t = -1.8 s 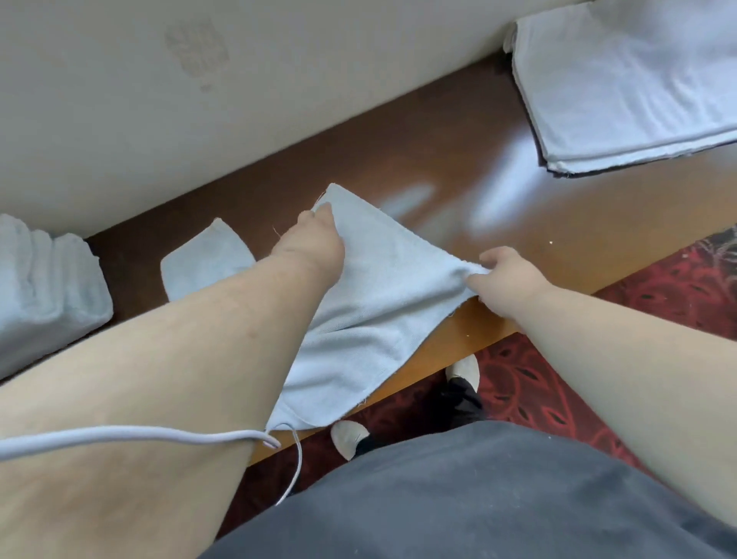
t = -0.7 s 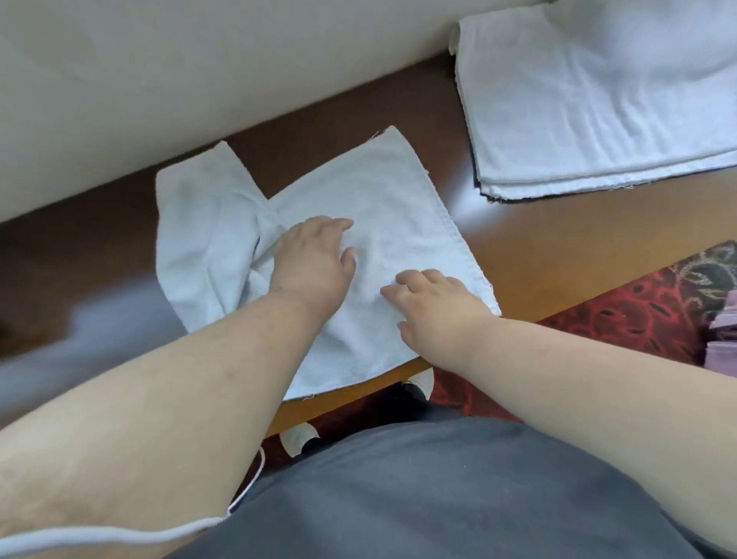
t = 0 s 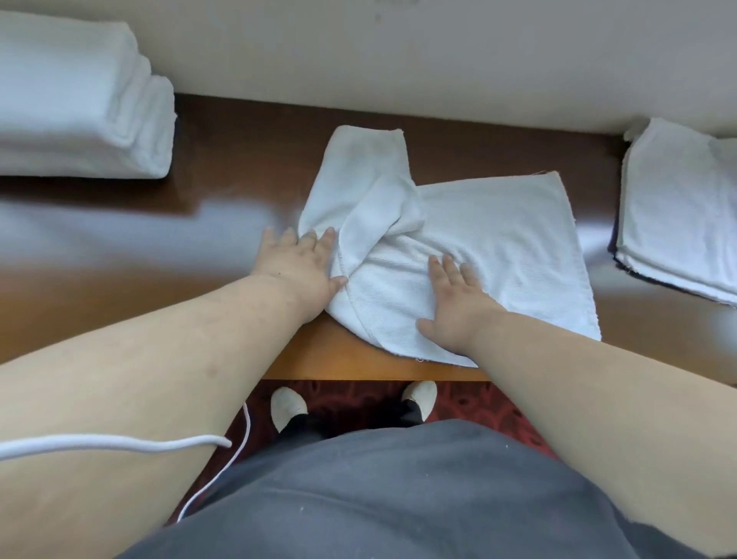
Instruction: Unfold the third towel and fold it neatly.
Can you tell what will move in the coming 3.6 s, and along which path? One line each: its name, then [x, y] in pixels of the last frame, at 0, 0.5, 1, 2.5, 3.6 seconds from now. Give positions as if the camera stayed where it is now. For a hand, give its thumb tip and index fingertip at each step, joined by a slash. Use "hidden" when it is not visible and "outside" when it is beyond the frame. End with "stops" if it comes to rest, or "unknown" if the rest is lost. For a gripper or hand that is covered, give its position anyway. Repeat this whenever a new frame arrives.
white hand towel: [432, 248] [388, 266] [386, 265] [313, 301] [298, 270]
left hand: [345, 269]/[329, 222] [341, 306]/[325, 277] [340, 303]/[324, 281] [155, 356]/[120, 357] [203, 303]/[216, 263]
right hand: [421, 319]/[436, 256] [345, 194]/[378, 180] [355, 212]/[380, 195] [247, 235]/[245, 189] [198, 214]/[204, 194]

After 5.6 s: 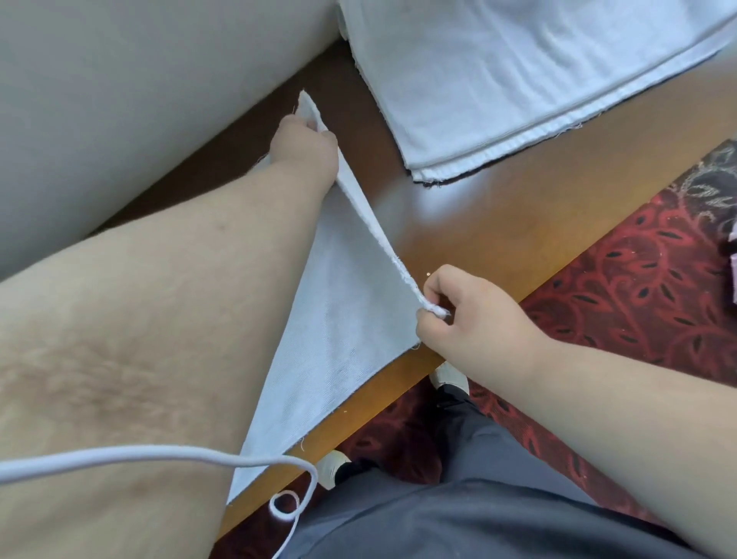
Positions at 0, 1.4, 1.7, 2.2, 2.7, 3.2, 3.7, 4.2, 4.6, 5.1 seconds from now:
white hand towel: [334, 305] [29, 505] [26, 509] [46, 514] [16, 552] outside [103, 484] [84, 490] [105, 470] [181, 400]
left hand: [319, 135]/[318, 129] outside outside outside/[50, 557] outside outside [29, 539]/[4, 520] [40, 536]/[19, 517] [32, 540]/[30, 502] [105, 452]/[72, 418]
right hand: [427, 315]/[436, 313] outside outside outside outside outside outside outside [66, 444]/[48, 396] [135, 374]/[125, 320]

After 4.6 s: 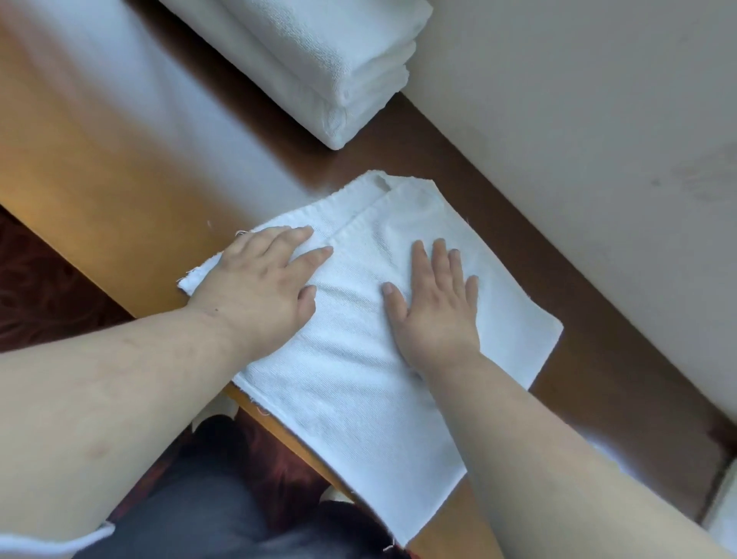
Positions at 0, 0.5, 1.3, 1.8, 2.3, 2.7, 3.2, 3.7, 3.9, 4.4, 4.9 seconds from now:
white hand towel: [374, 328] [445, 383] [427, 364] [425, 359] [429, 367] [424, 364] [426, 363] [449, 353] [433, 353] [451, 341] [451, 341]
left hand: [309, 284]/[317, 246] [386, 320]/[412, 277] [458, 320]/[488, 273] [466, 320]/[484, 282] [462, 320]/[478, 283] [468, 320]/[485, 284] [412, 207]/[409, 203] [465, 166]/[463, 159] [449, 175]/[450, 164] [373, 378]/[405, 324] [326, 429]/[389, 372]
right hand: [392, 283]/[421, 244] [471, 338]/[501, 304] [478, 390]/[523, 385] [570, 326]/[562, 329] [553, 352]/[567, 341] [559, 352]/[574, 356] [569, 367]/[570, 369] [627, 369]/[630, 374] [603, 358]/[610, 362] [429, 419]/[474, 391] [432, 476]/[493, 445]

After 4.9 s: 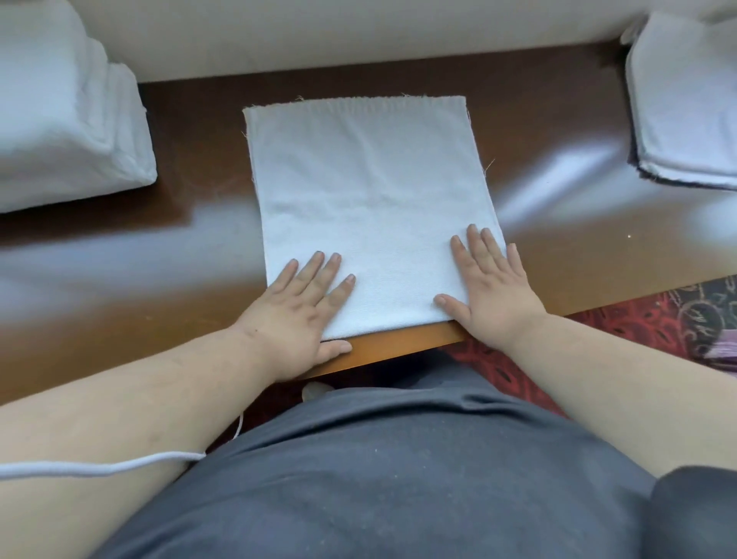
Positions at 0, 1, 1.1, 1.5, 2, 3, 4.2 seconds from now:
white hand towel: [371, 210] [382, 189] [381, 176] [374, 151] [363, 152] [372, 190] outside
left hand: [351, 338]/[348, 270] [245, 206]/[256, 207] [234, 170]/[255, 167] [239, 72]/[238, 63] [368, 183]/[361, 145] [268, 160]/[240, 162] unknown
right hand: [440, 292]/[460, 236] [536, 179]/[548, 171] [532, 135]/[542, 128] [489, 105]/[473, 71] [385, 173]/[382, 134] [456, 180]/[459, 185] outside

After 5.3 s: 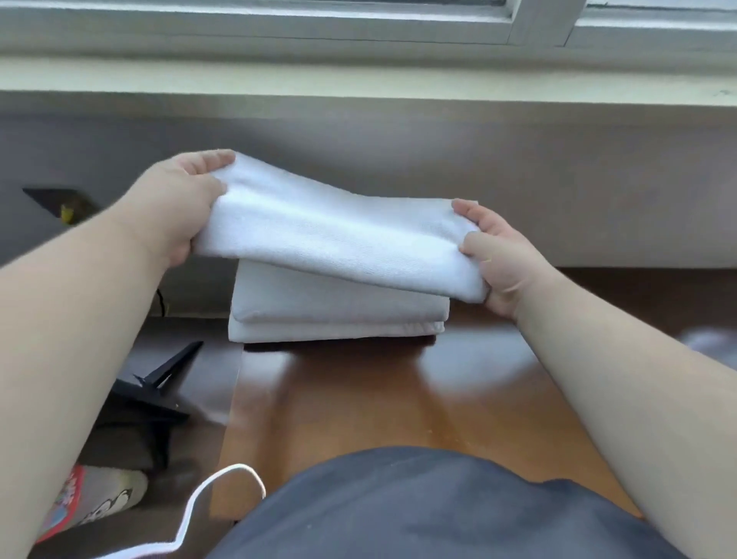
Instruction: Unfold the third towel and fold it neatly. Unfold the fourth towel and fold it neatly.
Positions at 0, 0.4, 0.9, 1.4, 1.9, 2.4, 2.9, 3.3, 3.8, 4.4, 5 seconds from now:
white hand towel: [346, 236] [348, 261] [346, 273] [344, 279] [339, 263] stops
left hand: [219, 186]/[235, 155] [240, 243]/[246, 208] [259, 261]/[258, 234] [254, 258]/[253, 234] [309, 281]/[291, 251] [417, 258]/[407, 225] outside unknown
right hand: [463, 249]/[452, 206] [445, 261]/[439, 215] [436, 265]/[455, 254] [434, 271]/[442, 270] [376, 277]/[398, 248] [555, 273]/[576, 257] outside unknown

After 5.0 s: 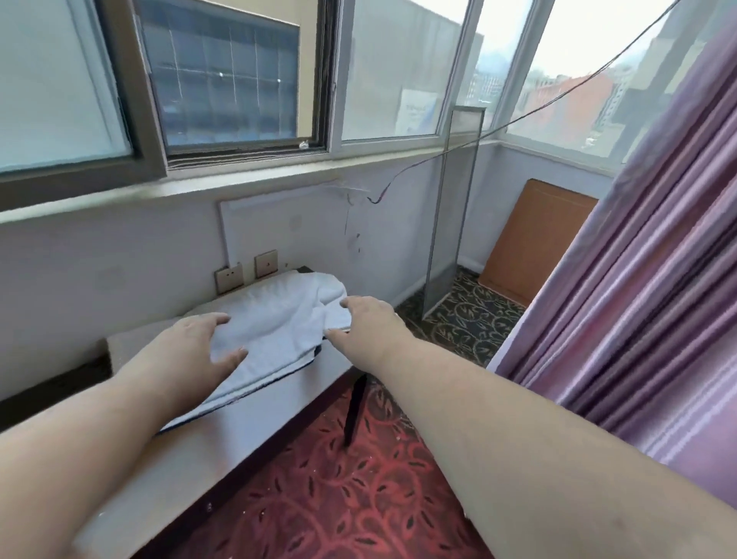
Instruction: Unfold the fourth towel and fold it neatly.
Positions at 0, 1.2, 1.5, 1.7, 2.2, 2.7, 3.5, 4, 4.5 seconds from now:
white hand towel: [259, 340] [259, 340] [259, 340] [259, 340] [257, 336] [237, 318] [61, 348] outside outside
left hand: [244, 347]/[226, 312] [205, 334]/[185, 320] [225, 312]/[210, 303] [233, 305]/[222, 295] [229, 309]/[218, 304] [187, 294]/[180, 297] outside outside outside
right hand: [327, 328]/[345, 299] [269, 311]/[274, 294] [276, 292]/[278, 278] [273, 290]/[274, 275] [274, 288]/[281, 284] [267, 268]/[286, 261] [137, 265]/[173, 260] outside outside

